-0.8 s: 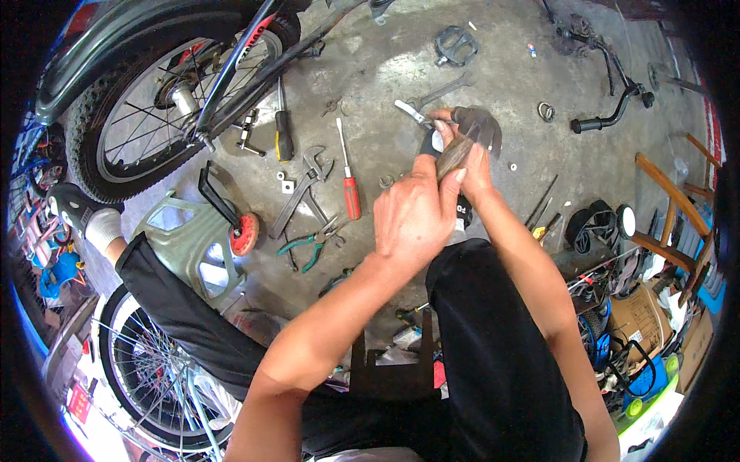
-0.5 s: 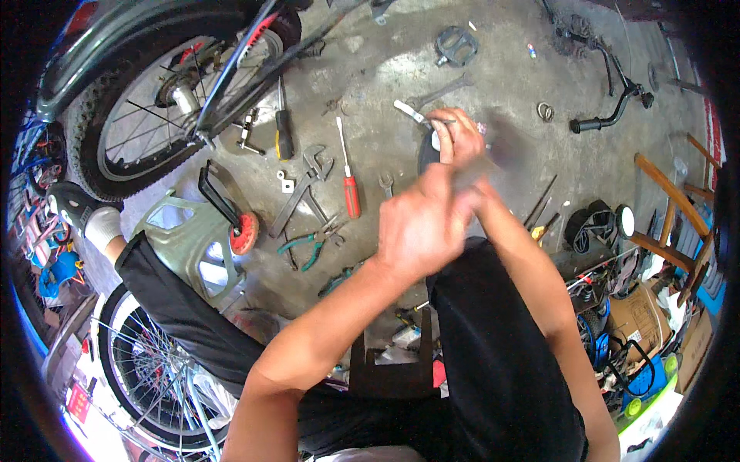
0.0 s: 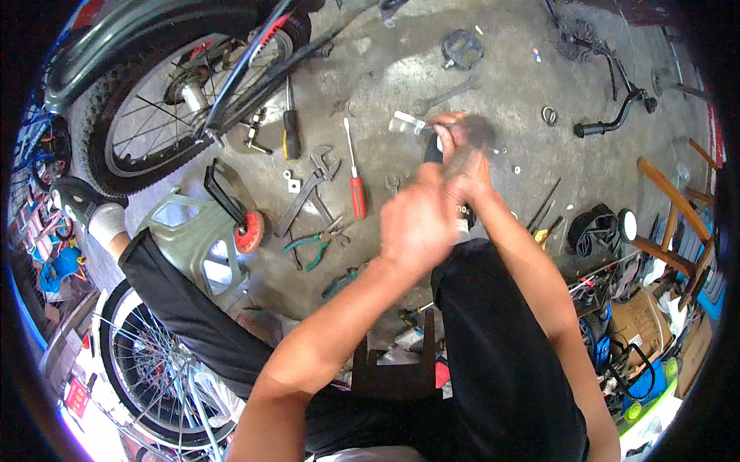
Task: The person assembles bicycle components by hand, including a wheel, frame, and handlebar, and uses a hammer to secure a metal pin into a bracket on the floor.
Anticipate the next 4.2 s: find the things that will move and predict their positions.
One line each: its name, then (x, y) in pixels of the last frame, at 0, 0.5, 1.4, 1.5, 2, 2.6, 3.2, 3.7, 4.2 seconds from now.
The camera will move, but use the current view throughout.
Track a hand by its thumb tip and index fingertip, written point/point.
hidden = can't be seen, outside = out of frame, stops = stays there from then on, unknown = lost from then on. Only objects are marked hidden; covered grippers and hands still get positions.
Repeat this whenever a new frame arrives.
claw hammer with wooden handle: (462, 152) (389, 213) (371, 193) (370, 193) (377, 188) (378, 163) (380, 165) (389, 152) (381, 139)
silver metal bracket with pin: (420, 125) (417, 129) (420, 129) (419, 128) (421, 127) (417, 140) stops
left hand: (471, 190)/(445, 186) (392, 228)/(381, 233) (372, 209)/(365, 223) (370, 210)/(363, 224) (379, 204)/(367, 212) (384, 179)/(374, 193) (387, 180)/(377, 195) (394, 168)/(391, 185) (386, 149)/(393, 170)
right hand: (440, 130)/(436, 123) (434, 143)/(434, 133) (420, 173)/(415, 165) (419, 172)/(414, 162) (447, 131)/(442, 126) (434, 147)/(432, 141) (440, 122)/(439, 126) (442, 108)/(440, 118) (435, 99)/(432, 111)

